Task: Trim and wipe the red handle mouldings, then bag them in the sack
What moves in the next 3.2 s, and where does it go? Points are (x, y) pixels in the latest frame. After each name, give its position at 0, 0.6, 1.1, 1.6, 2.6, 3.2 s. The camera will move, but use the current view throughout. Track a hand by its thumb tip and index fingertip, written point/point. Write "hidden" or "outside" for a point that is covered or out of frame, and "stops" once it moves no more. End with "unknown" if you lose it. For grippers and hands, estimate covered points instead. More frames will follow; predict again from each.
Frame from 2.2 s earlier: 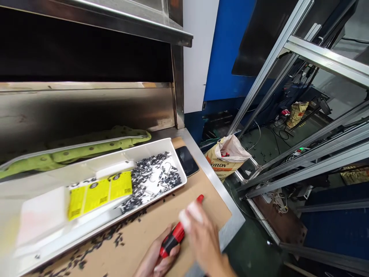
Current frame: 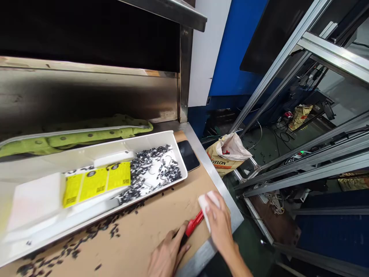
red and black handle moulding: (193, 225) (183, 222) (183, 222) (181, 219) (183, 230) (175, 231)
pinkish-white wiping sponge: (208, 204) (208, 207) (205, 200) (202, 196) (205, 211) (192, 224)
left hand: (181, 245)/(186, 227) (178, 230)/(179, 219) (176, 227)/(180, 221) (176, 226)/(182, 220) (180, 232)/(182, 222) (176, 217)/(184, 227)
right hand: (208, 215)/(204, 202) (206, 213)/(200, 200) (206, 212)/(196, 200) (206, 213)/(196, 204) (204, 213)/(194, 206) (194, 225)/(194, 206)

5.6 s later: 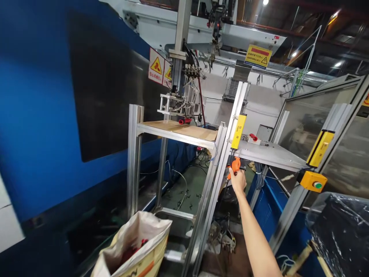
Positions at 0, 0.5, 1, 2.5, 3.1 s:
red and black handle moulding: hidden hidden (189, 250) (171, 265) (169, 247)
orange air blow gun: (235, 166) (295, 182) outside outside (222, 253)
right hand: (231, 169)/(234, 170) (285, 188)/(279, 172) outside outside/(216, 273) outside/(214, 273)

